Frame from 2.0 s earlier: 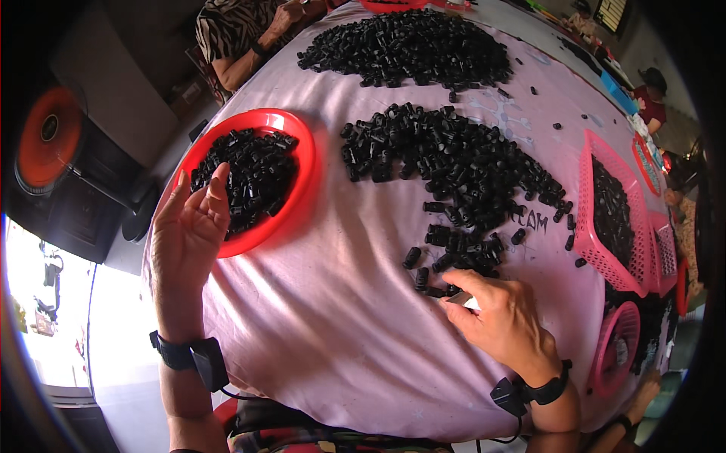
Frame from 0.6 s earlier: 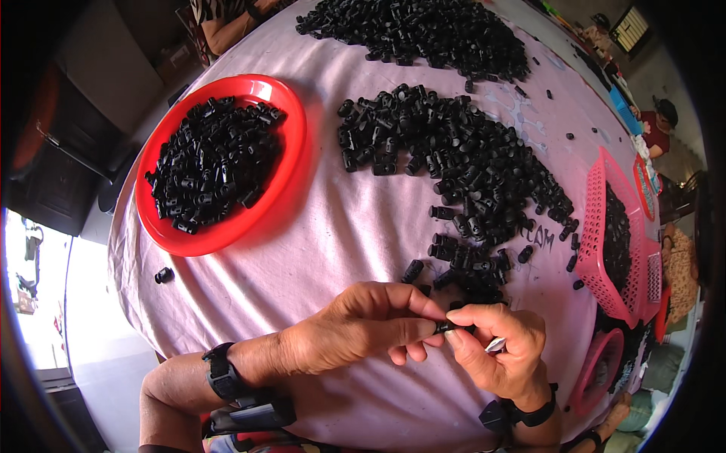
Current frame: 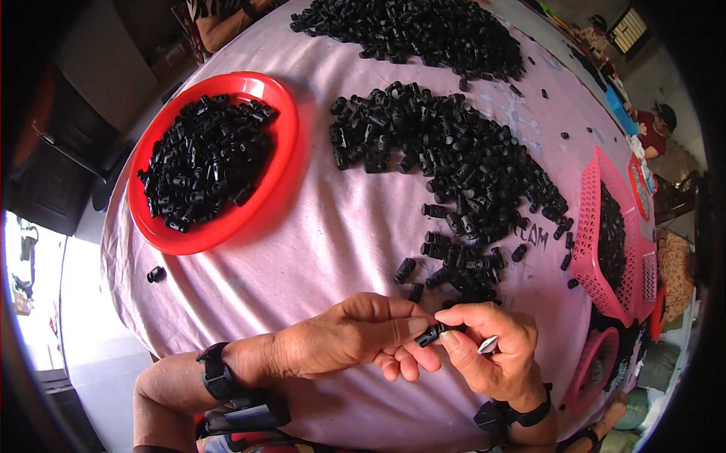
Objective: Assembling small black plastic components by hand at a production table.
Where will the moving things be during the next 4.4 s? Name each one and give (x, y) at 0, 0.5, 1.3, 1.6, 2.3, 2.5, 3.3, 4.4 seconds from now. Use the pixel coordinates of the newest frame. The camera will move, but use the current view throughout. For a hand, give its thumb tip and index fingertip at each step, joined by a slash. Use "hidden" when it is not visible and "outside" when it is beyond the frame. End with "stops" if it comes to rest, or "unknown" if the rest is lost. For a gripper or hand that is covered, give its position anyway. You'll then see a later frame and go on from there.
small white-handled trimming blade: (488, 345) (491, 347) (461, 341) (461, 341) (463, 339) (464, 339) (461, 341) (486, 353)
left hand: (418, 321)/(437, 335) (418, 335)/(439, 328) (419, 333)/(439, 326) (420, 334)/(441, 327) (424, 333)/(445, 321) (423, 334)/(444, 324) (426, 334)/(447, 324) (425, 325)/(443, 319)
right hand: (449, 334)/(448, 314) (447, 336)/(452, 319) (412, 359)/(461, 336) (413, 359)/(458, 332) (412, 358)/(464, 337) (413, 359)/(464, 337) (412, 359)/(464, 339) (445, 339)/(453, 310)

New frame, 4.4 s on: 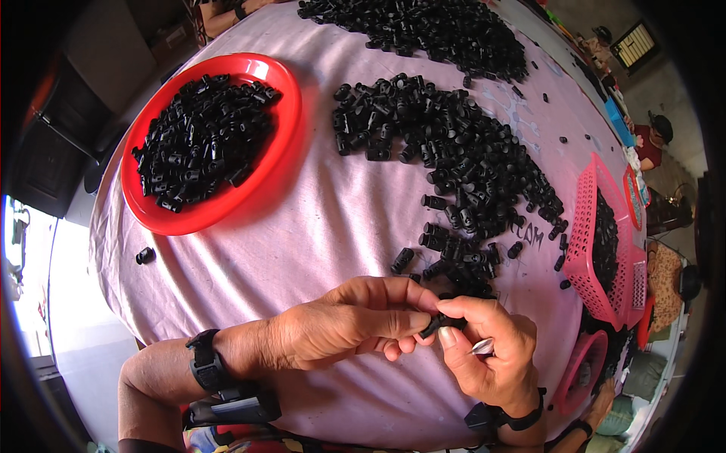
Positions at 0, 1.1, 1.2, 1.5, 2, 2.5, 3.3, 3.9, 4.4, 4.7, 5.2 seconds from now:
small white-handled trimming blade: (482, 347) (457, 385) (456, 386) (475, 380) (460, 337) stops
right hand: (440, 332)/(449, 302) (430, 340)/(440, 324) (429, 342)/(437, 329) (420, 345)/(445, 341) (407, 351)/(449, 332) (404, 353)/(455, 332) stops

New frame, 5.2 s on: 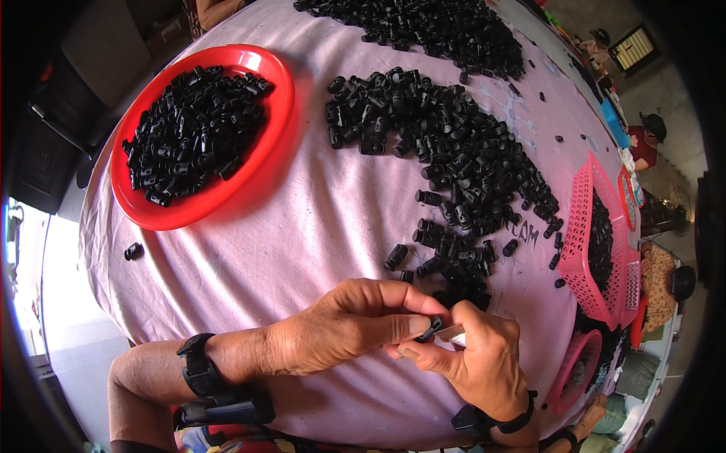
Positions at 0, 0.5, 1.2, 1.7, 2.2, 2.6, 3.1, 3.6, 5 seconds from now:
small white-handled trimming blade: (453, 334) (449, 338) (453, 339) (444, 338) (451, 336) (457, 334) (470, 334) (485, 338) (480, 354)
small black plastic component: (430, 328) (430, 328) (428, 326) (427, 306) (439, 313) (435, 310) (440, 316) (445, 320) (432, 327)
left hand: (419, 327)/(441, 315) (417, 325)/(439, 314) (421, 320)/(439, 311) (412, 292)/(424, 290) (419, 296)/(427, 297) (412, 300)/(421, 303) (412, 307)/(422, 313) (415, 318)/(428, 311) (418, 323)/(440, 316)
right hand: (401, 351)/(454, 335) (401, 353)/(450, 338) (400, 352)/(449, 335) (420, 332)/(441, 309) (435, 333)/(447, 315) (435, 333)/(448, 314) (439, 331)/(447, 305) (444, 329)/(446, 304) (425, 347)/(445, 299)

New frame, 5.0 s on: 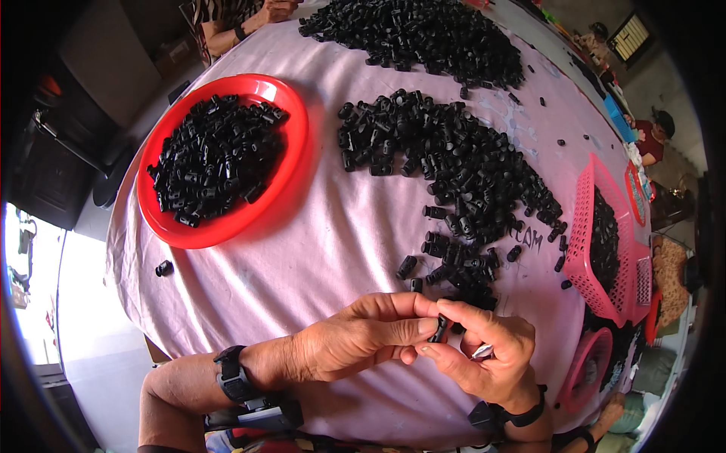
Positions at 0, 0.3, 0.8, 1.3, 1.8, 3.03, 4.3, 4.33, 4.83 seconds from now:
small white-handled trimming blade: (483, 351) (474, 347) (464, 338) (463, 338) (461, 340) (485, 347) (467, 346) (466, 344) (460, 339)
left hand: (427, 325)/(447, 318) (426, 322)/(448, 315) (426, 333)/(448, 322) (428, 332)/(449, 320) (428, 331)/(446, 321) (418, 303)/(440, 306) (430, 313)/(453, 310) (430, 313)/(453, 310) (431, 324)/(455, 321)
right hand: (433, 347)/(449, 303) (418, 356)/(458, 335) (415, 354)/(460, 334) (413, 360)/(464, 335) (412, 362)/(463, 339) (447, 333)/(457, 317) (413, 355)/(453, 337) (411, 356)/(452, 337) (409, 357)/(457, 334)

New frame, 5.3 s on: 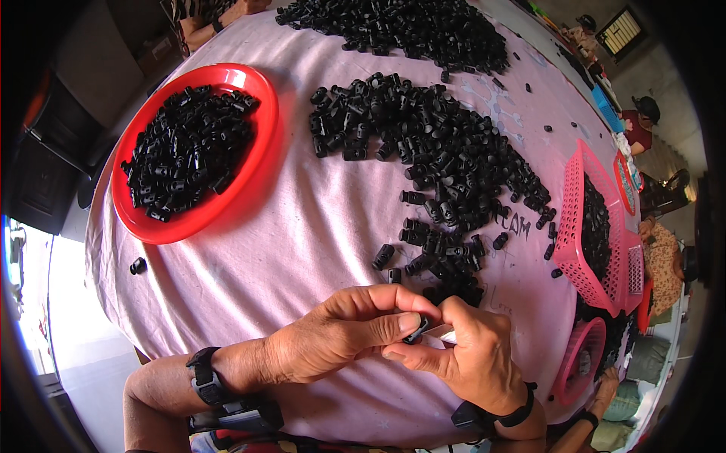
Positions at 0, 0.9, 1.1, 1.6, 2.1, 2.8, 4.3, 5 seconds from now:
small white-handled trimming blade: (442, 333) (441, 333) (438, 335) (441, 333) (468, 347) (472, 343) (483, 339) (438, 388)
small black plastic component: (416, 330) (417, 330) (417, 329) (417, 330) (419, 323) (432, 324) (433, 315) (412, 320)
left hand: (410, 322)/(434, 315) (414, 317)/(435, 313) (414, 317)/(435, 313) (414, 317)/(435, 313) (409, 311)/(426, 307) (406, 320)/(428, 317) (400, 308)/(423, 302) (404, 298)/(421, 312)
right hand: (388, 355)/(444, 329) (388, 355)/(440, 330) (389, 357)/(437, 332) (390, 355)/(439, 331) (419, 330)/(433, 306) (429, 333)/(429, 310) (435, 330)/(440, 302) (416, 346)/(421, 322)

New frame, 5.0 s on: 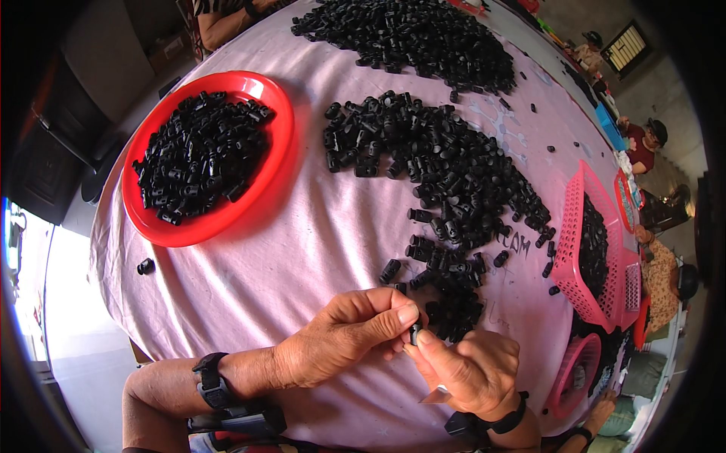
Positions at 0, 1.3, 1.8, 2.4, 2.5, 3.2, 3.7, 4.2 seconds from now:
small white-handled trimming blade: (438, 395) (447, 343) (446, 343) (478, 355) (482, 350) (487, 329) (470, 317) (470, 324)
small black plastic component: (415, 331) (421, 337) (421, 338) (437, 333) (441, 333) (207, 132) hidden hidden
left hand: (409, 310)/(423, 324) (410, 335)/(435, 322) (413, 334)/(437, 322) (421, 327)/(436, 320) (421, 330)/(438, 323) (181, 137)/(197, 132) (363, 280)/(381, 242) (389, 302)/(412, 269)
right hand: (418, 356)/(425, 333) (397, 360)/(439, 340) (395, 357)/(443, 344) (423, 345)/(441, 321) (428, 342)/(442, 324) (457, 311)/(452, 323) (447, 310)/(453, 287) (442, 317)/(450, 295)

